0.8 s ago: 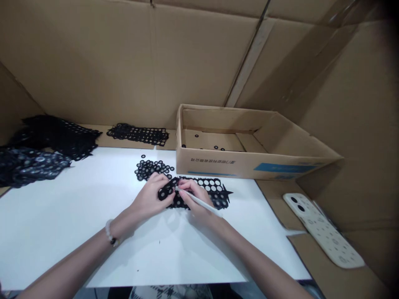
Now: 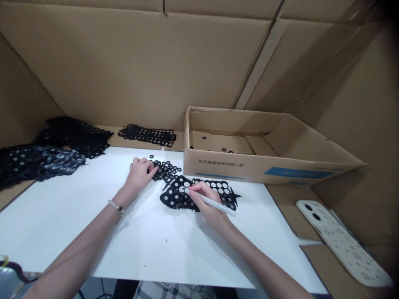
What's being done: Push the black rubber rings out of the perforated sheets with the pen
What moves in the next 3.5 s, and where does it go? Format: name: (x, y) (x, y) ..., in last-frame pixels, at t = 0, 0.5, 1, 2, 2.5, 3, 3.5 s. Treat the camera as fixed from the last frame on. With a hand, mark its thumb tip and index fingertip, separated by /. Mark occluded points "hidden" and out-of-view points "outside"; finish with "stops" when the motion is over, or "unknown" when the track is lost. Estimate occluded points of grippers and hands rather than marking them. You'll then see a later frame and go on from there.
white pen: (212, 203) (212, 203) (223, 198) (210, 205) (213, 207) (211, 209) (218, 197)
small black rubber ring: hidden hidden hidden hidden (185, 185) (176, 182) (150, 161)
left hand: (157, 167)/(151, 173) (177, 186)/(176, 187) (177, 179)/(174, 185) (182, 189)/(184, 193) (183, 188)/(185, 192) (175, 184)/(173, 183) (151, 159)/(154, 166)
right hand: (191, 191)/(190, 194) (190, 192)/(189, 195) (214, 182)/(200, 194) (192, 192)/(189, 194) (194, 189)/(190, 190) (192, 193)/(190, 193) (200, 184)/(198, 187)

